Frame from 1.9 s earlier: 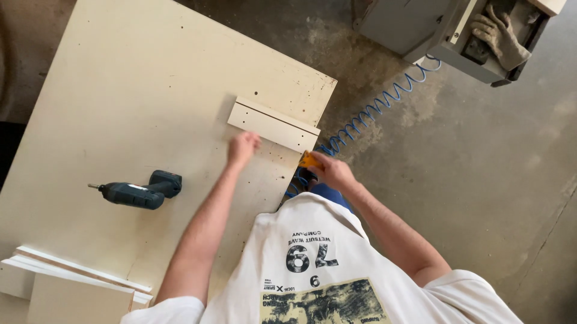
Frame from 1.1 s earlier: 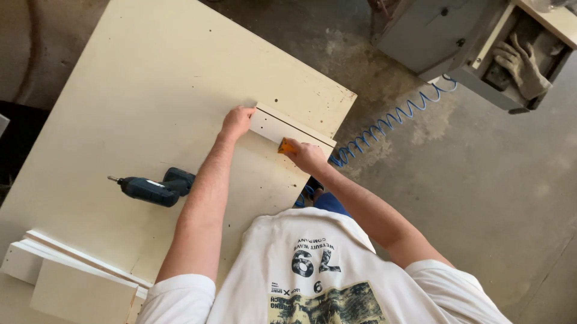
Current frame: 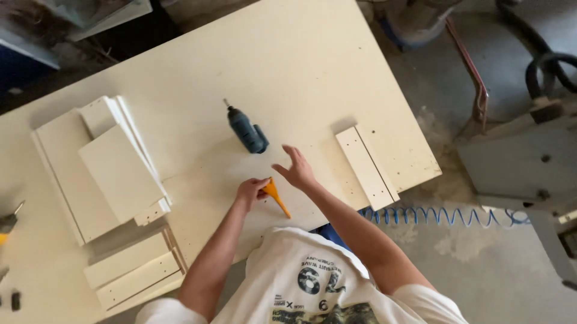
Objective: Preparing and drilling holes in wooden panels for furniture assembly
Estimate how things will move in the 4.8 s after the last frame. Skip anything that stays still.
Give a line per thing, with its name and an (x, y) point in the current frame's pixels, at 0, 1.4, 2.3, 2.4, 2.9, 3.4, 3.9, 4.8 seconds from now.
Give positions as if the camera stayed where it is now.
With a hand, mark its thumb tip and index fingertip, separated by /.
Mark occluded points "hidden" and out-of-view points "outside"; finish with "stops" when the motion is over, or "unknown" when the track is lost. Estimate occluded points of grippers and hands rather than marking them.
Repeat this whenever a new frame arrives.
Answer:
orange plastic scraper: (275, 195) (241, 194) stops
dark teal cordless drill: (246, 131) (357, 139) (357, 135) (364, 134) (362, 133) (361, 132) (358, 139) (355, 136)
left hand: (270, 179)/(266, 182) (346, 197)/(357, 169) stops
right hand: (273, 167)/(283, 146) (351, 154)/(366, 158) (351, 151)/(367, 152) (359, 148)/(371, 154) (358, 149)/(368, 154) (359, 148)/(368, 150) (352, 155)/(369, 158) (349, 152)/(363, 155)

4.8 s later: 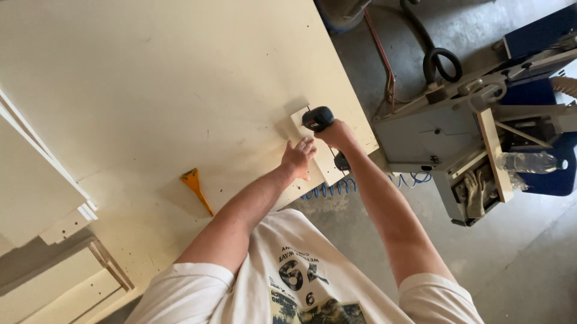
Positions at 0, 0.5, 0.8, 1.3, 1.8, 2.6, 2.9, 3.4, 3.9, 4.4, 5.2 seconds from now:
dark teal cordless drill: (319, 120) (352, 175) (349, 174) (347, 174) (358, 171) (355, 171) (360, 178) (347, 176) (350, 172) (336, 120) (326, 116)
right hand: (313, 135)/(325, 138) (344, 185)/(352, 194) (340, 182)/(350, 191) (340, 182)/(350, 189) (349, 178)/(356, 191) (345, 179)/(354, 188) (350, 189)/(357, 198) (340, 184)/(349, 190) (345, 182)/(350, 190) (326, 132)/(337, 140) (324, 130)/(331, 133)

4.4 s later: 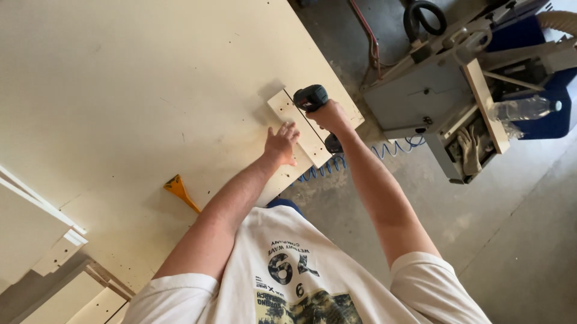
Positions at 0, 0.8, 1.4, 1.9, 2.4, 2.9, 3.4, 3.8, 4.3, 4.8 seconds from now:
dark teal cordless drill: (311, 99) (302, 97) (335, 148) (332, 152) (339, 151) (201, 175) (87, 198) (94, 201) (115, 195) (100, 206)
air blow gun with blue coiled hose: hidden hidden hidden hidden hidden hidden hidden hidden (277, 218) (317, 231)
left hand: (296, 164)/(299, 134) (296, 165)/(300, 134) (294, 165)/(300, 134) (294, 165)/(299, 134) (293, 162)/(301, 133) (193, 165)/(208, 164) (62, 187)/(80, 178) (91, 193)/(99, 177) (106, 178)/(76, 167) (288, 137)/(317, 124)
right hand: (302, 114)/(316, 121) (302, 112)/(310, 113) (327, 160)/(342, 162) (326, 163)/(337, 166) (333, 164)/(341, 172) (222, 201)/(210, 173) (256, 220)/(260, 216) (251, 218)/(252, 215) (276, 222)/(275, 218) (312, 235)/(317, 229)

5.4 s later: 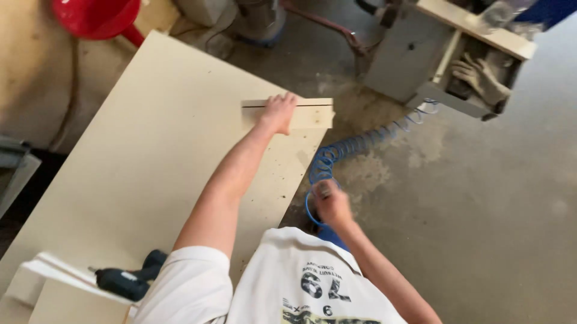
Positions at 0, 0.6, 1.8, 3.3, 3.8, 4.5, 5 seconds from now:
white grooved panel with holes: (288, 113) (345, 96) (235, 108) (284, 136) (283, 130) (277, 125) (276, 116)
air blow gun with blue coiled hose: (325, 191) (368, 161) (310, 192) (318, 169) (319, 171) (318, 172) (319, 162)
left hand: (284, 134)/(294, 100) (351, 103)/(366, 92) (225, 103)/(240, 103) (298, 142)/(270, 111) (299, 137)/(268, 105) (299, 139)/(260, 106) (293, 122)/(261, 93)
right hand: (314, 189)/(318, 186) (357, 158)/(362, 160) (302, 199)/(307, 193) (295, 172)/(310, 159) (300, 173)/(308, 166) (297, 173)/(310, 167) (299, 165)/(310, 161)

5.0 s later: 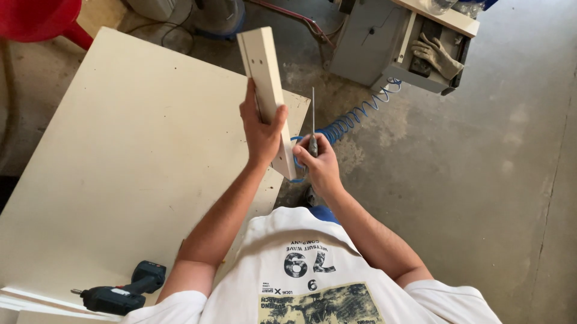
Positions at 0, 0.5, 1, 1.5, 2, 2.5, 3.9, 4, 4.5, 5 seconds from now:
white grooved panel with holes: (267, 103) (245, 86) (250, 89) (262, 107) (184, 201) outside outside stops
air blow gun with blue coiled hose: (313, 144) (320, 169) (329, 188) (357, 152) (299, 177) (262, 202) (279, 228) (284, 226) (289, 224) (307, 207)
plain narrow white panel: hidden hidden hidden hidden outside outside outside outside outside (224, 146)
left hand: (286, 106)/(249, 80) (257, 84)/(222, 64) (271, 99)/(223, 69) (278, 121)/(244, 85) (158, 201)/(194, 179) outside outside outside outside (208, 142)/(231, 144)
right hand: (293, 149)/(303, 144) (301, 173)/(306, 166) (316, 187)/(319, 188) (343, 147)/(347, 155) (290, 181)/(295, 180) (265, 211)/(258, 209) (276, 239)/(273, 233) (283, 238)/(278, 230) (283, 235)/(286, 227) (294, 208)/(296, 205)

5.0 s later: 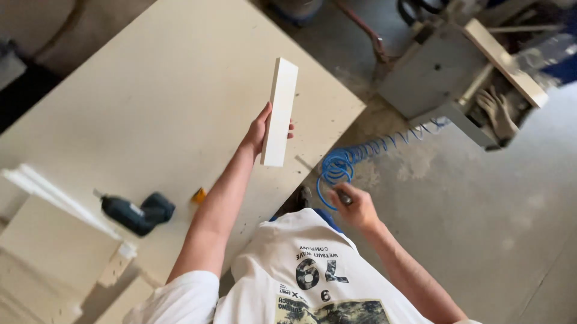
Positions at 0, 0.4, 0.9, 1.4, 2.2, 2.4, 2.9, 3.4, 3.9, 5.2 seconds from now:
air blow gun with blue coiled hose: (343, 196) (389, 170) (400, 160) (344, 164) (323, 161) (313, 168) (297, 187) (289, 197) (293, 195) (358, 195)
plain narrow white panel: (279, 112) (330, 113) (323, 97) (256, 112) (188, 150) outside (17, 289) (15, 303) (15, 303) hidden
plain narrow white panel: (108, 321) (108, 321) (108, 321) (108, 321) (108, 321) (108, 321) (108, 321) (108, 321) (101, 323) (322, 63)
left hand: (272, 101)/(289, 113) (348, 118)/(333, 104) (330, 97)/(318, 94) (266, 117)/(257, 104) (188, 145)/(162, 128) (15, 236)/outside (35, 282)/outside (56, 310)/(55, 312) outside/(93, 314) (332, 66)/(319, 56)
right hand: (330, 193)/(332, 191) (379, 163)/(382, 170) (388, 150)/(388, 157) (330, 163)/(331, 161) (309, 170)/(311, 163) (301, 172)/(300, 167) (285, 188)/(289, 191) (279, 200)/(279, 197) (285, 200)/(282, 191) (348, 186)/(352, 189)

